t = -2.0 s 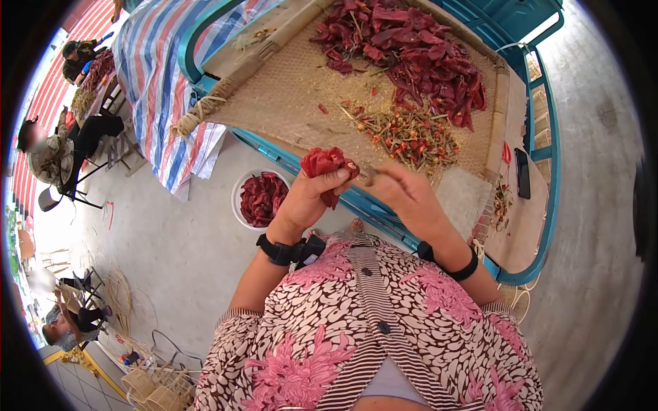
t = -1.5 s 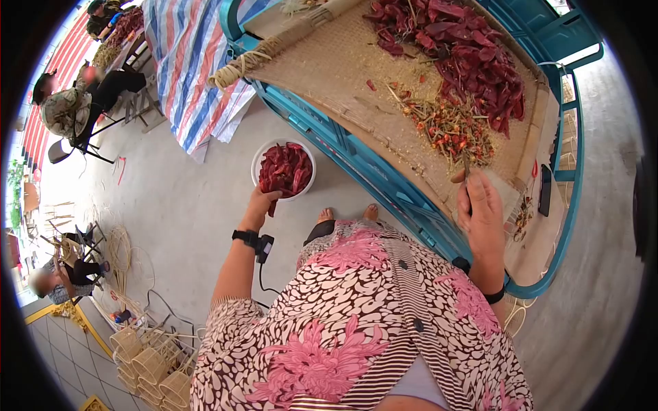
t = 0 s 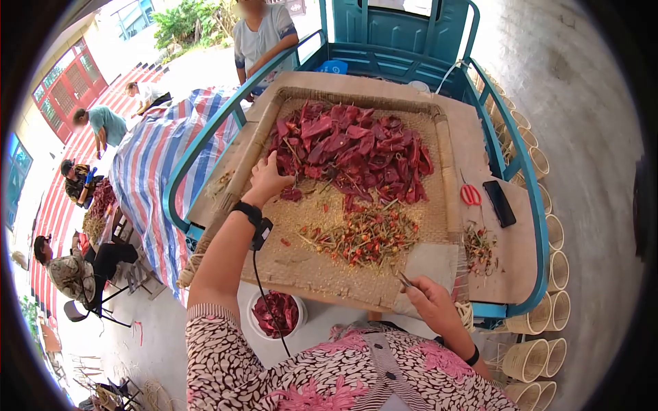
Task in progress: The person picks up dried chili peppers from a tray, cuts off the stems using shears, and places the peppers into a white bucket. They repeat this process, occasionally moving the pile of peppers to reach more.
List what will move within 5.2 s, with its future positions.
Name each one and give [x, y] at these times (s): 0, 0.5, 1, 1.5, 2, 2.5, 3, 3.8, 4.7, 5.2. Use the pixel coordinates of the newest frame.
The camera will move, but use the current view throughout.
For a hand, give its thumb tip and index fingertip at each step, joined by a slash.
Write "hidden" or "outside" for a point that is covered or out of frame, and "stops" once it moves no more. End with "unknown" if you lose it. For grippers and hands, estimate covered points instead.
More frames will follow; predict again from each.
small blue-handled shears: [407, 282] [422, 272] [389, 265] [388, 267] [375, 274] [333, 263] [353, 270] [371, 267] [365, 266] [363, 268]
dried red chili pepper: hidden hidden hidden [324, 195] [299, 202] [314, 256] [333, 272] [347, 263] [344, 263] [340, 267]
left hand: [293, 181]/[272, 151] [321, 180]/[308, 168] [311, 211]/[311, 191] [319, 213]/[320, 202] [293, 206]/[291, 203] [307, 270]/[310, 266] [337, 272]/[342, 261] [342, 262]/[347, 254] [341, 260]/[345, 261] [344, 267]/[344, 265]
right hand: [409, 292]/[407, 292] [423, 279]/[419, 282] [392, 271]/[391, 273] [392, 275]/[391, 277] [380, 281]/[376, 278] [335, 276]/[339, 266] [350, 281]/[357, 265] [371, 278]/[376, 259] [367, 277]/[372, 259] [365, 276]/[367, 263]

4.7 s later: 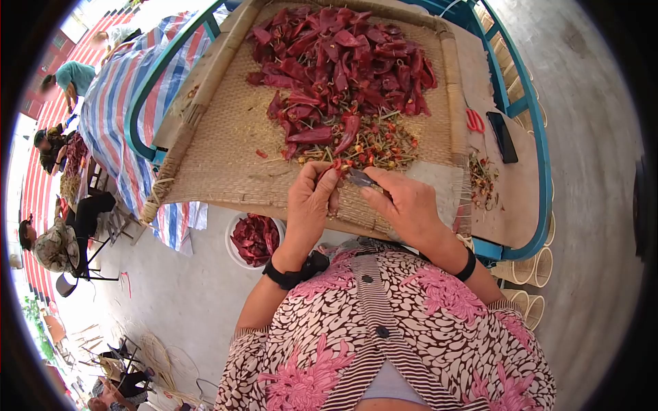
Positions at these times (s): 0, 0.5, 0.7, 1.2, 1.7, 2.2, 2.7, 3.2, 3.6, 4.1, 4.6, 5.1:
small blue-handled shears: [363, 180] [360, 182] [359, 183] [364, 181] [379, 170] [372, 163] [362, 171] [362, 171] [361, 168] [348, 168] [348, 170] [353, 175]
dried red chili pepper: [336, 175] [330, 180] [332, 181] [340, 170] [335, 173] [328, 169] [335, 167] [334, 167] [328, 162] [327, 165] [330, 168] [334, 174]
left hand: [333, 170]/[338, 172] [336, 180]/[335, 178] [337, 181]/[335, 179] [336, 174]/[337, 171] [331, 176]/[333, 173] [320, 169]/[326, 157] [332, 169]/[339, 168] [328, 167]/[333, 164] [324, 162]/[328, 161] [326, 167]/[331, 166] [328, 164]/[337, 170] [337, 176]/[343, 178]
right hand: [366, 193]/[371, 171] [363, 192]/[365, 176] [360, 192]/[362, 179] [374, 174]/[363, 188] [385, 156]/[368, 170] [369, 176]/[368, 156] [360, 183]/[362, 157] [363, 183]/[364, 156] [358, 182]/[360, 159] [352, 180]/[353, 155] [352, 182]/[355, 166] [356, 185]/[359, 176]

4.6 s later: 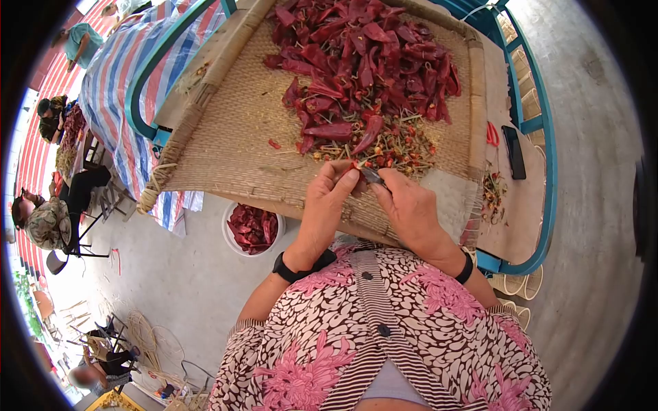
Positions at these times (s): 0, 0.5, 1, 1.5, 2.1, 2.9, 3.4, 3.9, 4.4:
small blue-handled shears: [372, 177] [376, 182] [396, 182] [397, 182] [393, 175] [376, 183] [363, 185] [374, 181] [378, 197]
dried red chili pepper: [355, 173] [356, 178] [346, 182] hidden hidden [343, 192] [338, 195] [339, 197] [348, 208]
dried red chili pepper: [329, 130] [329, 130] [329, 130] [342, 130] [334, 151] [344, 176] [343, 175] [347, 177] [354, 186]
left hand: [353, 169]/[361, 175] [360, 181]/[365, 183] [352, 187]/[350, 168] [334, 140]/[344, 120] [341, 158]/[346, 138] [330, 189]/[343, 170] [329, 186]/[339, 170] [342, 185]/[344, 174] [346, 194]/[355, 178]
right hand: [375, 189]/[380, 173] [380, 194]/[382, 183] [406, 170]/[389, 182] [404, 173]/[395, 187] [394, 184]/[392, 167] [377, 193]/[376, 178] [377, 186]/[369, 198] [376, 190]/[372, 177] [391, 191]/[385, 209]

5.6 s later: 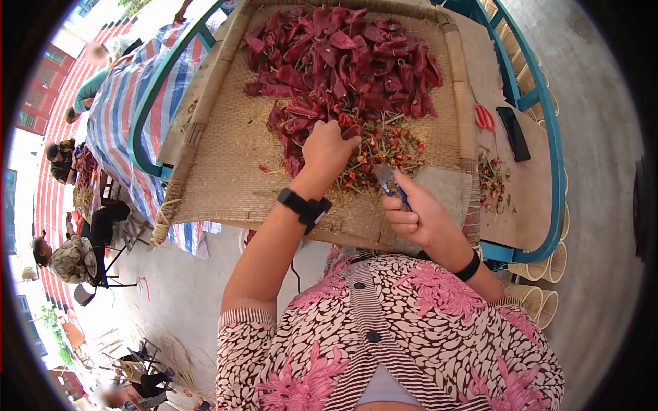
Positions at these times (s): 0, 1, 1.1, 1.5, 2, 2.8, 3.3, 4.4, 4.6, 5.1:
small blue-handled shears: [389, 182] [367, 192] [367, 195] [372, 203] [367, 198] [365, 197] [361, 197] [370, 198] [366, 202] [351, 200]
dried red chili pepper: hidden [296, 200] [297, 202] [312, 215] [309, 210] [321, 214] [309, 210] [303, 203] [302, 206] [296, 207]
dried red chili pepper: hidden [315, 194] [316, 196] [329, 209] [325, 206] [334, 208] [322, 206] [317, 199] [315, 204] [310, 204]
dried red chili pepper: [352, 132] [338, 183] [339, 185] [348, 194] [348, 185] [351, 186] [348, 193] [339, 200] [336, 206] [334, 209]
left hand: [356, 142]/[336, 137] [337, 195]/[328, 183] [337, 195]/[328, 186] [338, 204]/[337, 196] [348, 199]/[339, 193] [346, 199]/[344, 190] [348, 199]/[337, 197] [330, 199]/[333, 195] [328, 201]/[332, 195] [324, 204]/[332, 198]
right hand: [398, 175]/[388, 182] [373, 205]/[372, 179] [374, 209]/[371, 181] [378, 217]/[376, 190] [378, 205]/[366, 200] [383, 199]/[364, 201] [374, 199]/[364, 199] [372, 213]/[373, 187] [370, 213]/[367, 186] [354, 213]/[355, 189]

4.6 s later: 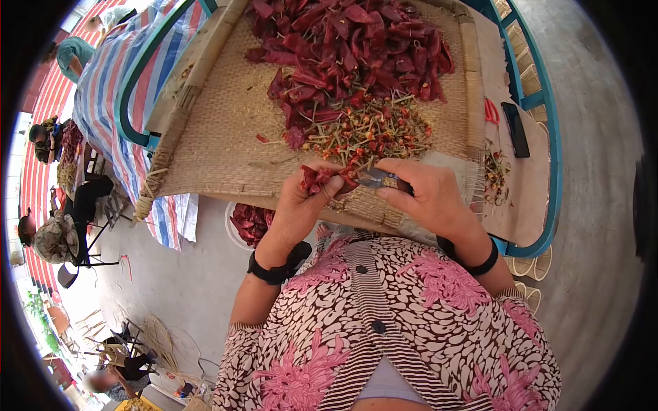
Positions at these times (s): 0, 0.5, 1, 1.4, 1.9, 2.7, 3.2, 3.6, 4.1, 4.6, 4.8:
small blue-handled shears: [381, 180] [365, 176] [367, 173] [409, 143] [398, 158] [385, 158] [372, 152] [366, 173] [367, 175] [359, 183] [359, 182]
dried red chili pepper: [309, 180] [302, 181] [296, 181] [316, 196] hidden hidden hidden hidden hidden hidden hidden
dried red chili pepper: [324, 178] [318, 178] [313, 178] [331, 192] hidden hidden hidden hidden hidden hidden hidden
dried red chili pepper: hidden hidden hidden hidden hidden [298, 131] [350, 155] [342, 163] [328, 169] [330, 175] [332, 174]
bunch of dried red chilies: hidden hidden hidden hidden [271, 116] [259, 139] [300, 175] [311, 173] [300, 184] [303, 199] [314, 202]
left hand: [339, 176]/[344, 170] [334, 178]/[342, 173] [333, 183]/[338, 174] [352, 204]/[352, 186] [278, 131]/[267, 127] [287, 140]/[289, 122] [315, 165]/[326, 149] [345, 168]/[340, 150] [337, 180]/[327, 163] [325, 181]/[324, 170] [326, 182]/[328, 172]
right hand: [385, 192]/[383, 163] [368, 191]/[369, 165] [380, 174]/[363, 175] [419, 136]/[395, 149] [402, 159]/[388, 155] [385, 173]/[369, 168] [355, 169]/[346, 163] [352, 178]/[344, 159] [365, 193]/[365, 157] [362, 197]/[356, 167] [362, 193]/[364, 181]

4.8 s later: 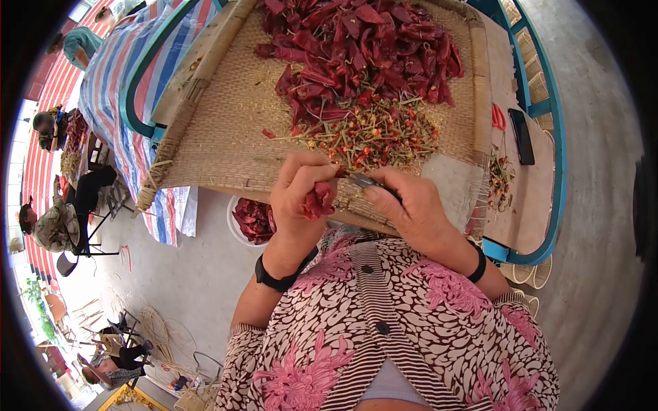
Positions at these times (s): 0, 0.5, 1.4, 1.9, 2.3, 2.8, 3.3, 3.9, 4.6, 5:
small blue-handled shears: [365, 182] [367, 171] [427, 137] [419, 135] [401, 143] [398, 159] [402, 188] [405, 194] [408, 197] [381, 188]
dried red chili pepper: [338, 173] [355, 181] [345, 196] hidden hidden hidden hidden hidden hidden hidden
bunch of dried red chilies: [319, 199] [338, 206] [316, 202] [213, 231] [237, 223] hidden hidden hidden hidden hidden
dried red chili pepper: hidden hidden hidden hidden hidden hidden hidden hidden [289, 111] [299, 126]
left hand: [332, 180]/[334, 170] [349, 191]/[355, 181] [346, 205]/[343, 196] [223, 223]/[221, 217] [241, 221]/[229, 220] [234, 245]/[235, 242] [277, 251]/[280, 248] [267, 235]/[269, 232] [295, 114]/[288, 116] [298, 131]/[302, 125]
right hand: [367, 193]/[370, 180] [373, 182]/[379, 178] [403, 152]/[398, 142] [408, 146]/[410, 151] [389, 155]/[390, 157] [383, 168]/[386, 168] [382, 195]/[387, 193] [388, 196]/[392, 194] [399, 206]/[405, 193] [373, 197]/[378, 184]

